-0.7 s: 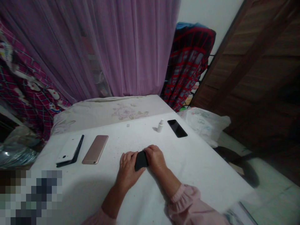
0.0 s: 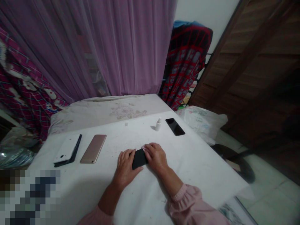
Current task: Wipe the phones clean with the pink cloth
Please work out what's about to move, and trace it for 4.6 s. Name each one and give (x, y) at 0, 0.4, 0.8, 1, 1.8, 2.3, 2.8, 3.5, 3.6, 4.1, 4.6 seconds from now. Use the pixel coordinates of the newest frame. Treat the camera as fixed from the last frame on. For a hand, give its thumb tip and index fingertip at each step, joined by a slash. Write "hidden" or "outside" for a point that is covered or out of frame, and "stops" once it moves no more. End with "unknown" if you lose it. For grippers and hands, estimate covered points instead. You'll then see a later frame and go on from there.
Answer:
small pink cloth: (144, 148) (140, 152) (152, 147) (143, 147) (147, 149) (143, 156) (142, 159) (145, 159) (149, 158) (152, 150) (132, 150)
right hand: (146, 150)/(144, 146) (142, 155)/(139, 153) (154, 149)/(151, 147) (145, 150)/(143, 149) (148, 151)/(146, 150) (144, 159)/(141, 157) (144, 162)/(141, 158) (147, 164)/(142, 160) (151, 162)/(147, 159) (153, 152)/(150, 151) (133, 151)/(131, 151)

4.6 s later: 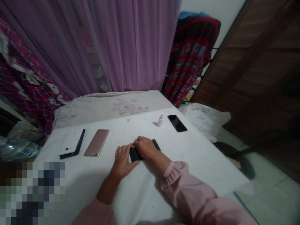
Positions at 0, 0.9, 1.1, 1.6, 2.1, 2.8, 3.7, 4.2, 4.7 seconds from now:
small pink cloth: (134, 145) (150, 157) (143, 161) (154, 153) (152, 146) (139, 143) (150, 154) (149, 151) (143, 143)
left hand: (136, 159)/(133, 144) (132, 151)/(132, 146) (139, 162)/(133, 147) (132, 160)/(133, 147) (135, 160)/(132, 146) stops
right hand: (135, 146)/(133, 146) (155, 159)/(148, 158) (146, 163)/(142, 162) (156, 152)/(154, 153) (152, 146)/(151, 148) (141, 143)/(139, 143) (152, 155)/(147, 155) (152, 153)/(147, 152) (146, 144)/(143, 144)

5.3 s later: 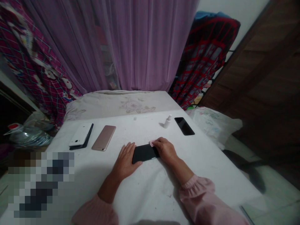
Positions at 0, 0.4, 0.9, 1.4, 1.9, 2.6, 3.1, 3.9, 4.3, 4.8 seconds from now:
small pink cloth: (152, 143) (142, 148) (148, 159) (154, 156) (149, 157) (154, 145) (156, 146) (155, 143) (149, 145) (155, 144)
right hand: (153, 144)/(151, 144) (143, 149)/(141, 148) (149, 162)/(146, 159) (155, 158)/(153, 158) (150, 159)/(148, 159) (156, 145)/(153, 144) (159, 146)/(155, 145) (159, 145)/(155, 143) (153, 144)/(149, 144) (157, 144)/(154, 144)

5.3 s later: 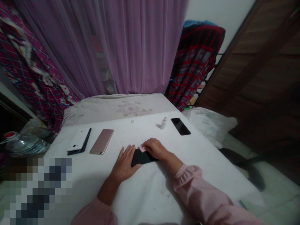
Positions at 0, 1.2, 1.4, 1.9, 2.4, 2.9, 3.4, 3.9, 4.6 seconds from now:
small pink cloth: (142, 149) (156, 153) (148, 152) (150, 151) (152, 154) (151, 149) (153, 152) (153, 155) (149, 156)
right hand: (145, 147)/(142, 147) (159, 157)/(155, 153) (147, 162)/(146, 151) (149, 159)/(149, 148) (150, 157)/(151, 155) (151, 148)/(148, 148) (149, 165)/(146, 155) (151, 166)/(147, 157) (146, 168)/(144, 154)

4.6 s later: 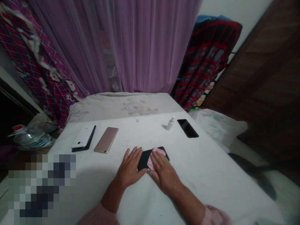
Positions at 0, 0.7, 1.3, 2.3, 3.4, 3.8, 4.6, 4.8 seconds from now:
small pink cloth: (154, 158) (158, 154) (157, 154) (154, 160) (156, 155) (158, 160) (162, 142) (157, 156)
right hand: (151, 171)/(149, 155) (153, 164)/(155, 149) (154, 162)/(156, 146) (149, 175)/(150, 155) (150, 166)/(151, 149) (157, 169)/(155, 157) (164, 146)/(162, 146) (160, 159)/(156, 157)

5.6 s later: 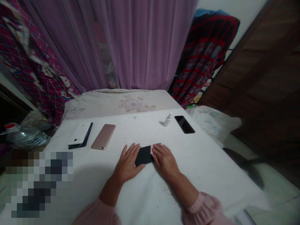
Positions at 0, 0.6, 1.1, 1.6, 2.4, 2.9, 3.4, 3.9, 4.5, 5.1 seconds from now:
small pink cloth: (152, 149) (154, 149) (156, 145) (159, 146) (141, 149) (141, 149) (153, 145) (159, 145) (156, 156) (159, 154)
right hand: (153, 155)/(149, 148) (155, 149)/(150, 147) (157, 145)/(153, 144) (159, 147)/(155, 145) (142, 150)/(138, 148) (142, 149)/(138, 148) (153, 146)/(150, 145) (158, 145)/(155, 144) (158, 159)/(154, 156) (161, 156)/(156, 153)

